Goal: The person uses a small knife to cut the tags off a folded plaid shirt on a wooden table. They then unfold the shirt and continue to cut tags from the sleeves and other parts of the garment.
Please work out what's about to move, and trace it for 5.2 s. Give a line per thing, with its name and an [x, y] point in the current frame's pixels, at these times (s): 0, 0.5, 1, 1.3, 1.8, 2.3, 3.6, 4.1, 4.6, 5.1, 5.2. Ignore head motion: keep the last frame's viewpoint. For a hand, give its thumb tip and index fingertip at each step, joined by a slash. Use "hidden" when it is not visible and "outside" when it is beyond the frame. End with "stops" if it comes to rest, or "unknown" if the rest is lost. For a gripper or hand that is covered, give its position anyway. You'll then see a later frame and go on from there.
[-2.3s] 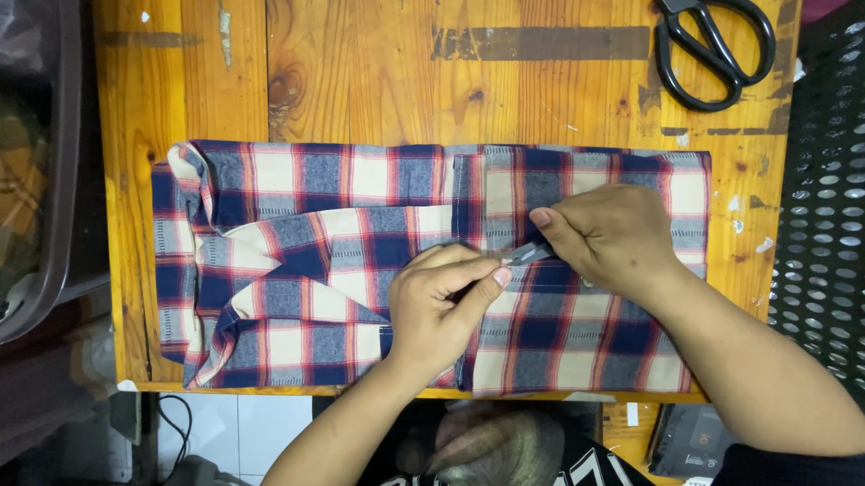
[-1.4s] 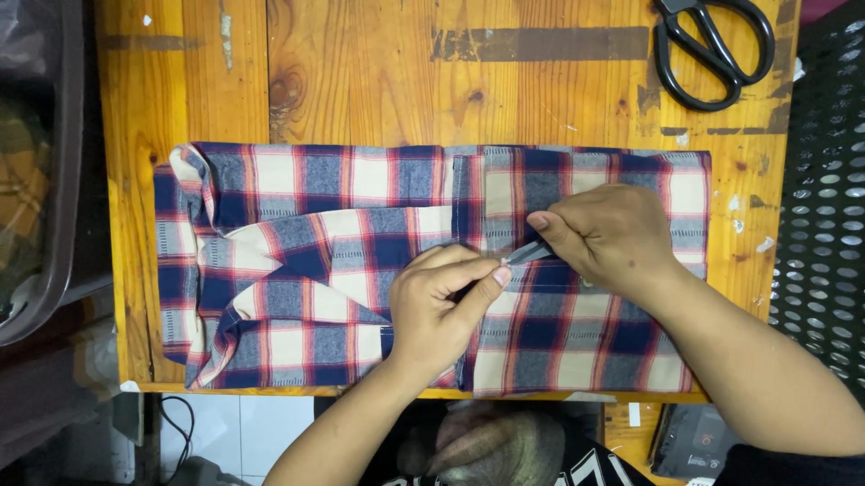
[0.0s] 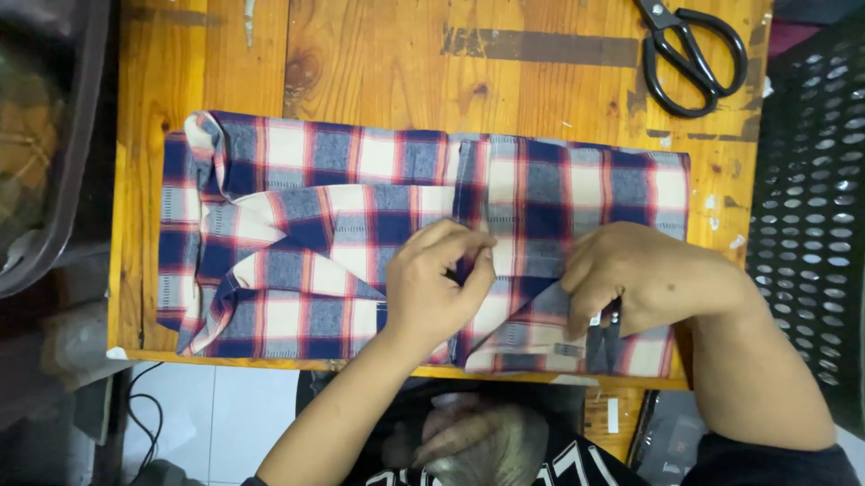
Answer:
small black thread snips: [604, 335] [601, 322] [584, 280] [582, 271] [588, 270] [571, 276] [561, 247] [550, 238] stops
left hand: [483, 252]/[494, 245] [502, 264]/[514, 257] [526, 238]/[544, 239] [521, 234]/[540, 232] [519, 231]/[533, 232] [517, 227]/[528, 228] [521, 242]/[523, 221] [522, 245]/[524, 212] stops
right hand: [611, 312]/[572, 342] [590, 377]/[621, 307] [538, 285]/[581, 290] [527, 268]/[542, 268] [529, 263]/[537, 247] [537, 241]/[523, 242] [525, 226]/[519, 224] [562, 202]/[576, 244] [557, 191]/[593, 241] [561, 188]/[596, 239] [554, 196]/[592, 243]

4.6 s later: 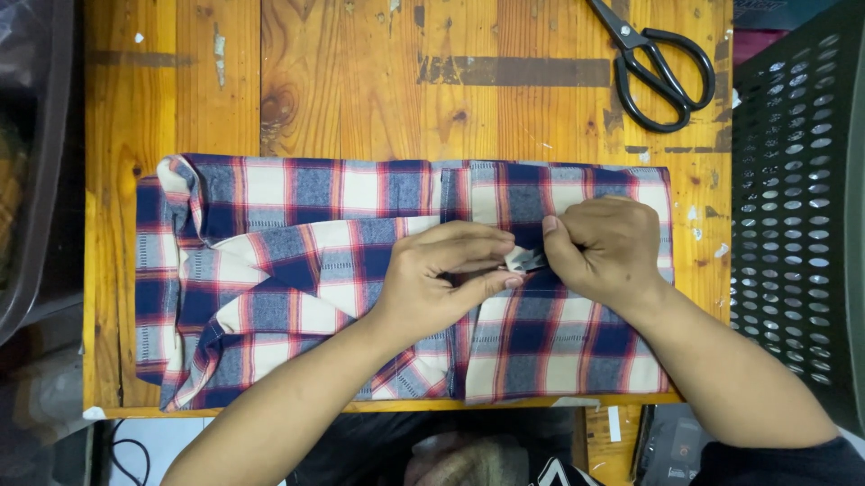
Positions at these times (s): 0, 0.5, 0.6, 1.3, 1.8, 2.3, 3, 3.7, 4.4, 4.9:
small black thread snips: [537, 259] [543, 255] [540, 260] [562, 250] [578, 250] [581, 251] [547, 292] [592, 327] [650, 353] [630, 360]
left hand: [516, 277]/[513, 245] [514, 276]/[515, 243] [515, 280]/[516, 245] [509, 273]/[512, 238] [507, 258]/[511, 246] [484, 251]/[501, 232] [470, 250]/[493, 226] [500, 267]/[510, 239] [511, 273]/[521, 264] [464, 300]/[483, 246]
right hand: [547, 216]/[586, 263] [550, 212]/[589, 261] [544, 221]/[585, 265] [565, 233]/[560, 256] [534, 236]/[528, 243] [537, 243]/[543, 231] [516, 290]/[526, 276] [578, 321]/[569, 319] [615, 330]/[609, 320] [590, 331]/[591, 327]

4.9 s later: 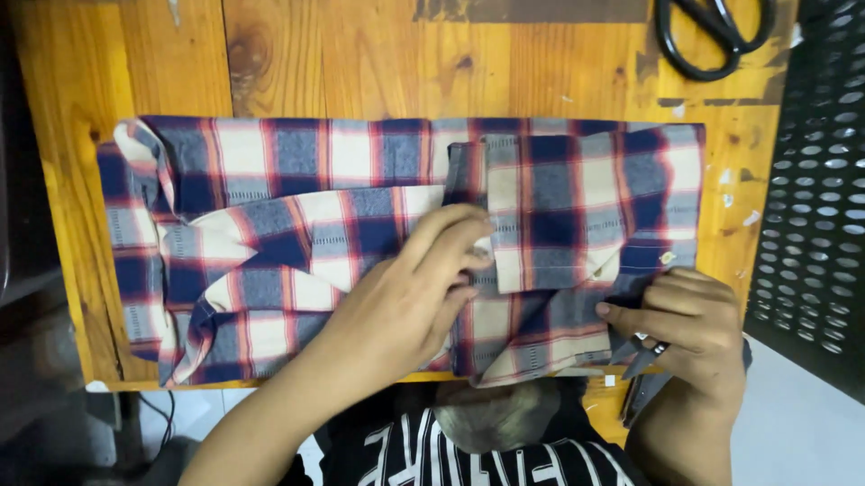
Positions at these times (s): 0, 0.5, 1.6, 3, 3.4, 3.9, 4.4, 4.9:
navy, red and cream plaid shirt: [403, 250] [417, 243] [500, 273] [446, 213] [420, 193] [438, 183] [444, 175] [447, 204]
small black thread snips: [643, 350] [654, 338] hidden hidden hidden [713, 311] hidden hidden
left hand: [467, 290]/[489, 232] [479, 365]/[437, 367] [363, 308]/[307, 229] [259, 90]/[232, 158] outside [261, 189]/[269, 143] [227, 304]/[143, 215] outside
right hand: [603, 317]/[603, 312] [606, 300]/[609, 305] outside outside [824, 199]/[833, 214] [686, 324]/[712, 323] [783, 331]/[799, 319] [763, 386]/[763, 386]

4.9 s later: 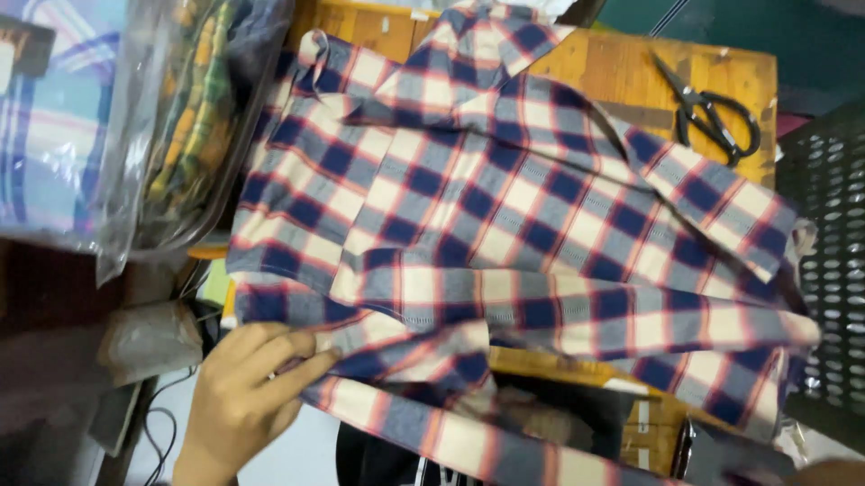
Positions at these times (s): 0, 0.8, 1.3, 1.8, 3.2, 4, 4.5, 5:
navy, red and cream plaid shirt: [514, 236] [483, 367] [482, 334] [501, 236] [496, 276] [465, 297] [474, 301] [470, 308]
small black thread snips: hidden outside [770, 407] [801, 288] [675, 289] [771, 423] [642, 341] [483, 366]
left hand: [298, 354]/[331, 349] [294, 482]/[311, 478] [353, 438]/[360, 420] [318, 342]/[344, 320] [372, 374]/[365, 363] [349, 428]/[345, 428] [395, 433]/[386, 427] [386, 431]/[378, 428]
right hand: [806, 477]/[807, 482] outside [746, 444]/[791, 471] [753, 287]/[782, 284] [630, 304]/[654, 278] [709, 377]/[744, 408] [604, 358]/[599, 338] [447, 401]/[483, 390]

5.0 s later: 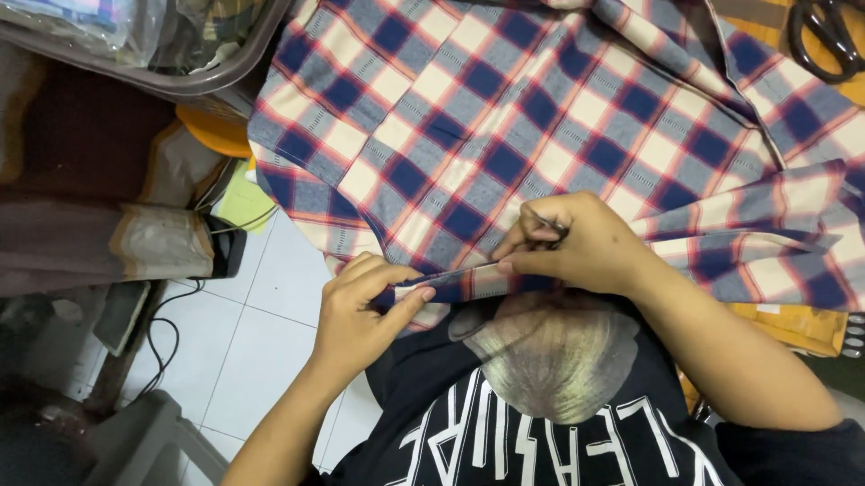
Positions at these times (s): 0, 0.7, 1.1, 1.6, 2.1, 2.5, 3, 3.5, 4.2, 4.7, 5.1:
navy, red and cream plaid shirt: [547, 155] [582, 153] [583, 145] [584, 146] [581, 151] [570, 153] [562, 155] stops
small black thread snips: [549, 229] [565, 219] [555, 236] [551, 268] [584, 244] hidden hidden hidden hidden [654, 275] [763, 291]
left hand: [428, 288]/[421, 282] [435, 292]/[425, 287] [436, 292]/[427, 282] [504, 278]/[494, 254] [500, 272]/[504, 267] [489, 263]/[496, 266] [490, 265]/[495, 260] [501, 266]/[502, 275] [494, 263]/[496, 278] [491, 294]/[483, 262] [456, 290]/[454, 263]
right hand: [499, 270]/[547, 254] [509, 258]/[560, 249] [507, 261]/[560, 260] [513, 252]/[543, 280] [554, 268]/[566, 253] [543, 237]/[582, 279] [522, 237]/[563, 276] [517, 242]/[557, 282] [523, 240]/[555, 283] [599, 295]/[644, 276] [693, 274]/[749, 292]

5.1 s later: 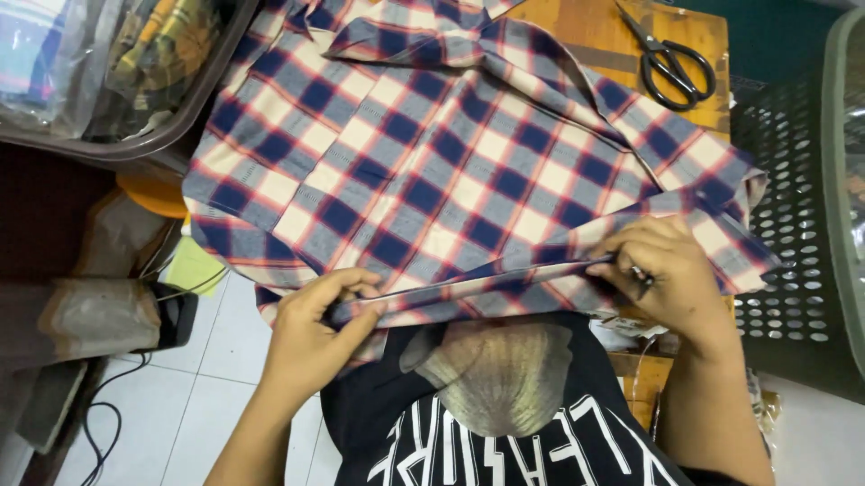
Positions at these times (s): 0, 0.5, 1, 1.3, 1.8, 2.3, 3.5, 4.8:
navy, red and cream plaid shirt: [459, 182] [456, 181] [458, 184] [470, 181] [471, 184] [475, 185] [471, 184] [481, 186]
small black thread snips: [641, 275] [694, 232] [739, 226] [714, 246] [618, 277] [575, 264] [607, 289] [631, 410]
left hand: [383, 307]/[379, 283] [357, 296]/[357, 281] [253, 252]/[257, 247] [413, 293]/[405, 285] [539, 298]/[524, 275] [524, 321]/[543, 313] [537, 318]/[532, 308] [502, 286]/[503, 278]
right hand: [587, 269]/[631, 278] [645, 235]/[691, 248] [657, 249]/[713, 241] [645, 284]/[687, 265] [540, 286]/[598, 303] [533, 267]/[574, 283] [539, 293]/[606, 315] [574, 352]/[599, 362]

